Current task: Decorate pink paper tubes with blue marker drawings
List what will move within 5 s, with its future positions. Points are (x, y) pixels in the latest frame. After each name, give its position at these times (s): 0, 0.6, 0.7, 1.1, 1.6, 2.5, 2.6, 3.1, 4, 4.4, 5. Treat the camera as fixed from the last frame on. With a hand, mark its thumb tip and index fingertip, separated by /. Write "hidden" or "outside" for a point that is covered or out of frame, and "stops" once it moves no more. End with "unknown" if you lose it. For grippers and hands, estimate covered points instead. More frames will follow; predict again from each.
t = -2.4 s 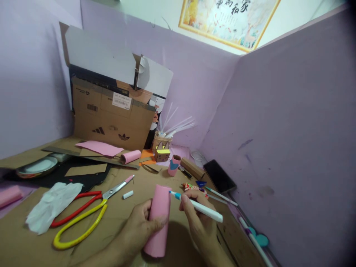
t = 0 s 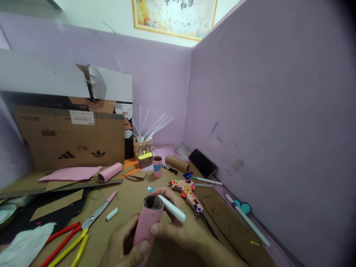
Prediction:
long pink paper tube: (146, 230) (146, 234) (146, 234) (146, 235) (146, 243) (145, 234) (146, 235) (147, 235) (147, 241) (148, 233) (147, 233)
white marker with blue tip: (167, 205) (183, 192) (179, 196) (167, 198) (164, 202) (184, 184) (187, 185) (180, 200) (166, 199) (166, 201) (188, 189)
left hand: (150, 239)/(154, 218) (156, 225)/(154, 230) (155, 226)/(154, 230) (154, 229)/(158, 216) (152, 237)/(159, 225) (157, 228)/(154, 232) (157, 228)/(154, 233) (157, 227)/(155, 233) (148, 236)/(160, 229) (151, 231)/(159, 216) (153, 230)/(158, 222)
right hand: (150, 235)/(152, 198) (176, 184)/(167, 186) (169, 189)/(164, 188) (152, 209)/(158, 188) (148, 229)/(152, 195) (175, 180)/(169, 180) (179, 180)/(170, 182) (166, 196)/(165, 204) (155, 210)/(159, 191) (151, 217)/(157, 194) (179, 181)/(172, 186)

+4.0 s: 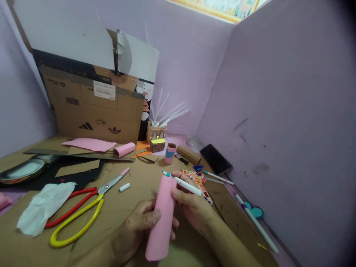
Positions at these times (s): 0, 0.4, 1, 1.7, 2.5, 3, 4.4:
long pink paper tube: (162, 217) (162, 210) (160, 210) (161, 211) (162, 211) (162, 212) (159, 207)
white marker with blue tip: (183, 184) (183, 186) (208, 179) (200, 188) (197, 189) (194, 191) (188, 182)
left hand: (165, 213)/(173, 210) (166, 210)/(172, 197) (167, 209)/(169, 203) (170, 212)/(171, 204) (170, 212)/(169, 208) (170, 212)/(169, 208) (167, 207)/(169, 199)
right hand: (172, 192)/(174, 175) (167, 197)/(173, 178) (201, 170)/(189, 173) (184, 180)/(181, 187) (181, 183)/(178, 188) (177, 185)/(175, 192) (175, 185)/(180, 172)

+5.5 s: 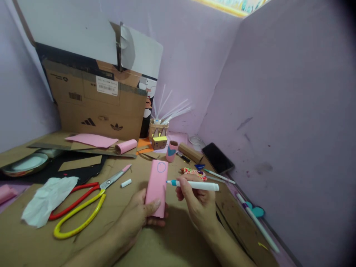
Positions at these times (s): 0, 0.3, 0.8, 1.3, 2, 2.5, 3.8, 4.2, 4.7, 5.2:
long pink paper tube: (157, 189) (158, 190) (159, 190) (159, 190) (159, 190) (166, 185) (160, 181) stops
white marker with blue tip: (193, 185) (191, 185) (189, 186) (184, 191) (194, 184) (184, 183) (193, 189) (188, 193) (195, 185) (195, 177)
left hand: (165, 199)/(162, 193) (166, 201)/(163, 193) (168, 200)/(164, 193) (167, 200)/(165, 194) (167, 202)/(164, 193) (166, 197)/(174, 197) (161, 192)/(164, 189) (161, 191)/(164, 188) (162, 192)/(164, 190) (164, 194)/(165, 187)
right hand: (181, 180)/(176, 185) (179, 181)/(174, 186) (177, 182)/(172, 185) (171, 188)/(167, 188) (185, 177)/(180, 180) (169, 194)/(171, 179) (181, 182)/(176, 190) (176, 187)/(171, 194) (183, 177)/(180, 191) (185, 172)/(185, 165)

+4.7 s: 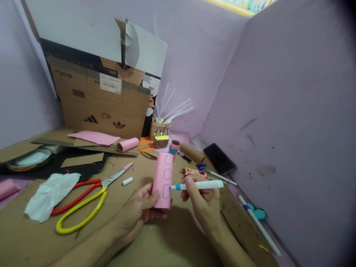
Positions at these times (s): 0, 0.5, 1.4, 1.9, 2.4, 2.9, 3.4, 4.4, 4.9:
long pink paper tube: (163, 180) (163, 182) (161, 202) (162, 202) (162, 203) (162, 202) (162, 202) (159, 196) (159, 196)
white marker with blue tip: (197, 185) (198, 177) (209, 172) (199, 188) (196, 188) (192, 190) (199, 185) (190, 191) (185, 194)
left hand: (164, 191)/(166, 189) (166, 194)/(166, 186) (170, 204)/(166, 204) (171, 203)/(166, 206) (174, 205)/(168, 207) (172, 205)/(167, 205) (172, 205)/(167, 206) (167, 203)/(164, 195) (167, 202)/(164, 196)
right hand: (186, 177)/(182, 191) (188, 171)/(187, 165) (201, 168)/(195, 162) (187, 182)/(182, 186) (186, 181)/(180, 185) (181, 184)/(176, 189) (188, 178)/(184, 185) (180, 183)/(177, 193) (174, 189)/(170, 195)

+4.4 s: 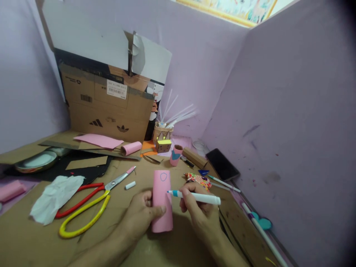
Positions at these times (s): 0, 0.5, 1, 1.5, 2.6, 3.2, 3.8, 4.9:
long pink paper tube: (162, 201) (162, 201) (162, 202) (163, 199) (162, 183) (162, 184) (161, 182) (169, 188)
white marker with blue tip: (194, 197) (189, 200) (195, 195) (198, 184) (207, 185) (193, 194) (186, 198) (197, 179)
left hand: (170, 209)/(167, 201) (170, 207)/(167, 201) (171, 210)/(167, 202) (167, 207)/(167, 199) (168, 201)/(162, 199) (167, 203)/(162, 198) (169, 201)/(162, 197) (171, 208)/(171, 204)
right hand: (183, 189)/(181, 199) (177, 195)/(174, 200) (184, 188)/(183, 199) (185, 185)/(185, 174) (199, 178)/(192, 179) (180, 192)/(177, 193) (174, 195)/(171, 197) (191, 177)/(190, 169)

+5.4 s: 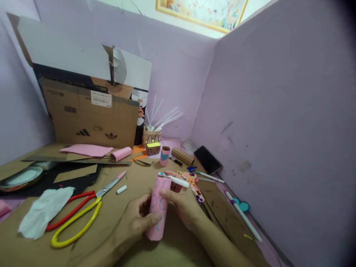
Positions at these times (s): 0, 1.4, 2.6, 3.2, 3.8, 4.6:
white marker with blue tip: (174, 179) (182, 188) stops
left hand: (163, 212)/(164, 203) (161, 206)/(158, 201) stops
right hand: (162, 192)/(167, 173) (172, 185)/(168, 185) (171, 185)/(167, 187) (172, 183)/(168, 186) (171, 184)/(168, 190) (172, 181)/(169, 188)

